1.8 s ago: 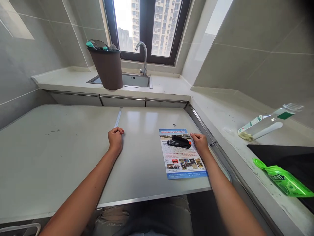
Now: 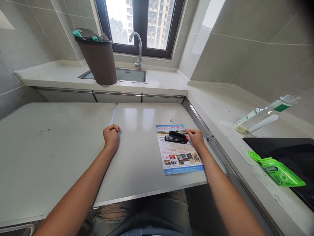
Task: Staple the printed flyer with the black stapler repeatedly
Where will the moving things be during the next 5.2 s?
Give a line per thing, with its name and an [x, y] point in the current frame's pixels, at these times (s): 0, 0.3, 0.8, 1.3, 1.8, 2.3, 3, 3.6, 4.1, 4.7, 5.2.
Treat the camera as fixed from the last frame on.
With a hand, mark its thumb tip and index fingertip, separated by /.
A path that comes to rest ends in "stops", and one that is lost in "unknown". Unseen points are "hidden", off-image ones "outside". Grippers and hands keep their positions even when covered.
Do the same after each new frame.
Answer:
printed flyer: [179, 149] [179, 149] [179, 149] [179, 149] [170, 148] [169, 148] [122, 151] [124, 153] stops
black stapler: [177, 138] [177, 138] [177, 138] [177, 138] [169, 136] [167, 137] [125, 139] [129, 140] stops
silver staple strip: [171, 121] [171, 121] [171, 121] [171, 121] [164, 121] hidden hidden [124, 121] stops
left hand: [117, 133]/[118, 132] [117, 133]/[118, 131] [117, 133]/[118, 132] [117, 133]/[118, 132] [116, 132]/[117, 131] [116, 133]/[117, 132] [103, 131]/[104, 129] stops
right hand: [186, 129]/[192, 136] [186, 130]/[192, 136] [187, 128]/[192, 136] [177, 127]/[172, 121] [172, 127]/[165, 123] [163, 125]/[159, 121] [129, 129]/[121, 121] [141, 123]/[136, 122] [187, 126]/[184, 128] stops

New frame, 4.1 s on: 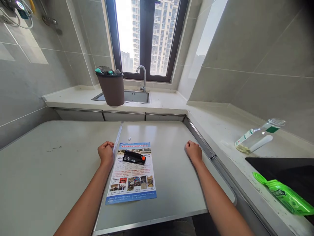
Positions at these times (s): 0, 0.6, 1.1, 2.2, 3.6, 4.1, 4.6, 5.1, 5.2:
right hand: [189, 144]/[187, 146] [189, 144]/[186, 146] [189, 144]/[187, 146] [188, 143]/[186, 146] [187, 143]/[185, 146] [187, 143]/[185, 146] [187, 143]/[184, 146] [165, 146]/[164, 143] [158, 148]/[157, 145]

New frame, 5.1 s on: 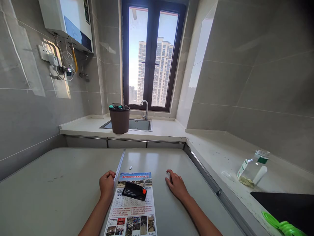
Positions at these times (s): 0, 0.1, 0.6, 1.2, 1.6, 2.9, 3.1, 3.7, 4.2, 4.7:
printed flyer: [132, 205] [132, 205] [132, 208] [155, 210] [160, 210] stops
black stapler: [134, 191] [134, 191] [133, 190] [154, 190] [157, 190] [159, 187] stops
left hand: [113, 178]/[114, 178] [113, 178]/[114, 178] [113, 178]/[114, 178] [114, 178]/[114, 178] [120, 177]/[121, 179] [145, 194]/[151, 187] [145, 194]/[151, 188] [145, 194]/[150, 188] [144, 194]/[148, 185] [144, 194]/[148, 184]
right hand: [168, 178]/[166, 174] [160, 179]/[159, 175] [134, 197]/[133, 187] [156, 197]/[152, 188] [158, 196]/[155, 185] [162, 191]/[161, 186] [164, 189]/[162, 185] [169, 184]/[165, 180] [168, 184]/[165, 181] [159, 191]/[157, 179]

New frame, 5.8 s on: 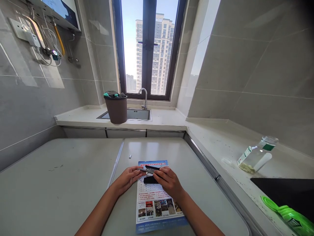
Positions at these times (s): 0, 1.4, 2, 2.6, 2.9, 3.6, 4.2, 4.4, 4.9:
left hand: [141, 171]/[144, 168] [141, 170]/[145, 170] [139, 167]/[142, 167] [146, 175]/[147, 183] [148, 184]/[143, 192] [136, 163]/[136, 170] [134, 167]/[136, 162] stops
right hand: [159, 177]/[152, 175] [163, 175]/[154, 172] [159, 178]/[158, 172] [156, 177]/[155, 171] [153, 186]/[148, 186] [176, 160]/[175, 161] [176, 164]/[174, 165] [175, 164]/[173, 161] [176, 164]/[173, 164]

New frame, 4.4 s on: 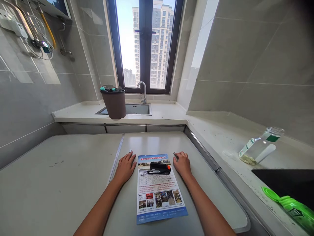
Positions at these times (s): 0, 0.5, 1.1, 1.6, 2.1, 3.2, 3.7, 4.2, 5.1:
black stapler: [159, 168] [159, 168] [159, 168] [159, 168] [159, 168] [159, 168] [159, 168] [159, 168] [154, 174]
silver staple strip: [130, 151] hidden hidden [132, 159] hidden [146, 167] hidden hidden hidden
left hand: [135, 162]/[136, 156] [134, 162]/[135, 156] [132, 160]/[134, 157] [130, 160]/[134, 158] [134, 160]/[136, 160] [146, 168]/[146, 169] [143, 171]/[145, 170] [140, 169]/[142, 169] [145, 172]/[145, 173]
right hand: [175, 158]/[174, 154] [176, 158]/[173, 158] [172, 158]/[169, 156] [174, 157]/[172, 154] [174, 155]/[171, 156] [173, 156]/[171, 157] [173, 156]/[171, 158] [172, 154]/[170, 156] [154, 177]/[152, 171]

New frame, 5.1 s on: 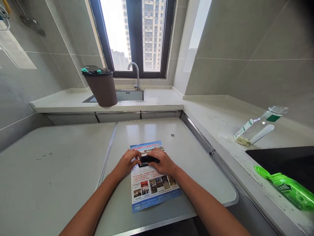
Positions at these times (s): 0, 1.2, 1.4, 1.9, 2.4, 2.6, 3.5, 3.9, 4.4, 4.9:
printed flyer: [153, 175] [142, 174] stops
black stapler: [149, 160] [166, 141] [165, 143] [162, 150] [159, 149] stops
left hand: [139, 159]/[139, 160] [127, 147]/[129, 146] [125, 146]/[126, 144] [127, 146]/[128, 144] stops
right hand: [148, 164]/[146, 158] [169, 142]/[166, 136] [167, 144]/[163, 138] [161, 146]/[159, 148] [159, 147]/[155, 146] stops

